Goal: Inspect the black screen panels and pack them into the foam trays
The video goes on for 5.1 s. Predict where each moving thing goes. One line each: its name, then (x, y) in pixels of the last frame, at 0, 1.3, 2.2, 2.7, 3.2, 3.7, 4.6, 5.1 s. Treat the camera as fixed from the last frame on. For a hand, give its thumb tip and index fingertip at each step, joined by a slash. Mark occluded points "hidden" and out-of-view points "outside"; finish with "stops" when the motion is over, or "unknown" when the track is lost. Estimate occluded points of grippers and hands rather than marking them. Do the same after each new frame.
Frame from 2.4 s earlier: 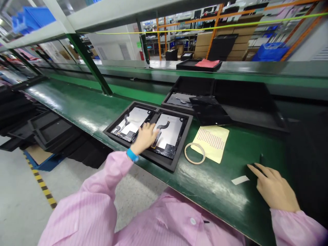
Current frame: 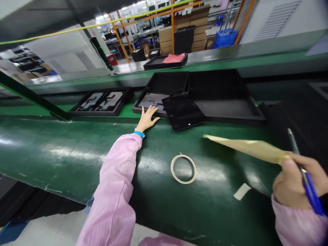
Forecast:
pen with blue cap: hidden (202, 118) (211, 118) (219, 124) (246, 184) (255, 139) (284, 174) (286, 187)
yellow paper sheet: hidden (227, 163) (227, 163) (227, 163) (224, 156) (235, 164) (225, 157) (224, 150)
left hand: (156, 116)/(155, 107) (160, 112)/(158, 109) (173, 126)/(172, 114) (173, 122)/(181, 119) (174, 123)/(182, 119) (170, 127)/(182, 119) (222, 191)/(225, 186) (221, 178)/(226, 174)

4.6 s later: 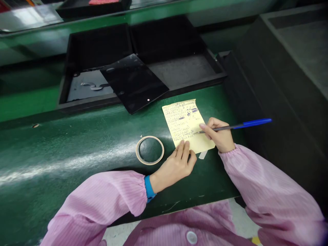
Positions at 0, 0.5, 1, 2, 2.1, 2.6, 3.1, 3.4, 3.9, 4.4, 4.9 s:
pen with blue cap: (235, 126) (236, 137) (224, 159) (223, 122) (229, 134) (222, 119) (213, 110) (217, 114) stops
yellow paper sheet: (187, 126) (183, 120) (148, 127) (98, 137) stops
small strip of masking tape: (203, 154) (203, 154) (204, 151) (192, 129) (192, 129) (189, 130) stops
left hand: (188, 158)/(191, 152) (183, 154)/(188, 147) unknown
right hand: (200, 124)/(209, 131) (218, 115)/(211, 118) (208, 146)/(216, 149) (213, 113)/(220, 117) (211, 111)/(210, 115) (187, 120)/(199, 128) (184, 121)/(195, 123) (188, 121)/(200, 127) stops

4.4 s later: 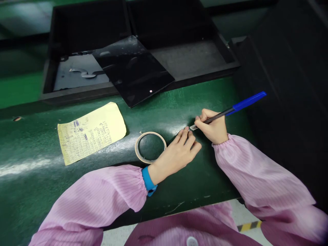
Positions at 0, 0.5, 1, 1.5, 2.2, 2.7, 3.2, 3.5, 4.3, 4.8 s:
pen with blue cap: (230, 110) (230, 110) (230, 110) (231, 109) (229, 110) (232, 109) (230, 108) (228, 108) (230, 109) (238, 105)
right hand: (196, 118)/(209, 125) (196, 117)/(208, 124) (196, 117)/(208, 124) (197, 116)/(208, 124) (197, 117)/(209, 124) (198, 119)/(210, 124) (198, 118)/(209, 123) (198, 120)/(209, 124) (200, 119)/(211, 123) (204, 113)/(216, 120)

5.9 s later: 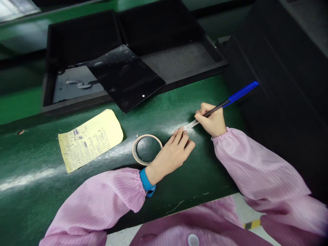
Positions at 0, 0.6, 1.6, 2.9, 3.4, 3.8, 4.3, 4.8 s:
pen with blue cap: (225, 103) (224, 102) (226, 102) (244, 108) (210, 129) (203, 127) (209, 133) (233, 156)
small strip of masking tape: (190, 126) (190, 125) (190, 126) (192, 125) (190, 126) (191, 125) (191, 126) (201, 136)
left hand: (182, 148)/(188, 144) (182, 148)/(187, 144) (182, 147)/(187, 143) (182, 148)/(188, 144) (182, 147)/(188, 143) (181, 148)/(188, 144) (187, 144)/(190, 136) (202, 140)/(200, 140)
right hand: (196, 113)/(208, 118) (197, 115)/(208, 119) (198, 114)/(209, 118) (204, 102)/(203, 107) (199, 119)/(199, 119) (202, 120)/(201, 122) (202, 122)/(207, 126) (214, 140)/(226, 142)

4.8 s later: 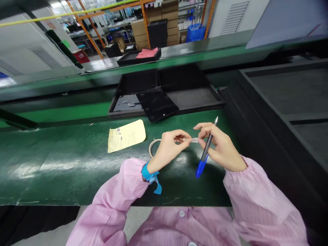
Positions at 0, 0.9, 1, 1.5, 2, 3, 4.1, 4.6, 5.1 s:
pen with blue cap: (207, 148) (220, 148) (214, 144) (166, 115) (182, 106) (168, 129) (173, 102) (202, 87) (196, 89)
small strip of masking tape: (194, 140) (199, 132) (194, 128) (164, 113) (168, 114) (154, 118) (162, 75) (206, 65) (193, 70)
glossy black screen panel: (157, 104) (157, 104) (157, 104) (151, 106) (156, 106) (140, 104) (145, 83) (140, 78) (137, 75)
black screen panel with silver back: (129, 103) (129, 103) (129, 103) (129, 103) (129, 103) (129, 103) (129, 103) (129, 103) (138, 103)
left hand: (193, 140)/(192, 141) (170, 138)/(170, 136) (163, 130)/(162, 125) (150, 115)/(134, 111) (153, 114)/(137, 108) (145, 120)/(164, 118) (141, 81)/(143, 81) unknown
right hand: (198, 139)/(203, 140) (199, 133)/(215, 132) (194, 131)/(210, 129) (158, 110)/(162, 109) (180, 102)/(183, 99) (162, 121)/(162, 128) (165, 91)/(162, 89) (199, 77)/(203, 70) (192, 80)/(193, 72)

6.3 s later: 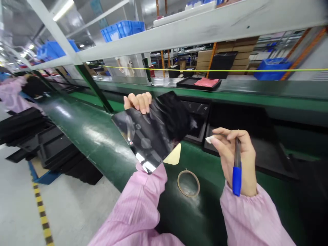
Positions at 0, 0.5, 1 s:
pen with blue cap: (237, 166) (173, 197) (218, 184)
small strip of masking tape: (210, 139) (159, 170) hidden
right hand: (212, 141)/(229, 141) (163, 167)/(175, 178) (199, 153)/(197, 150)

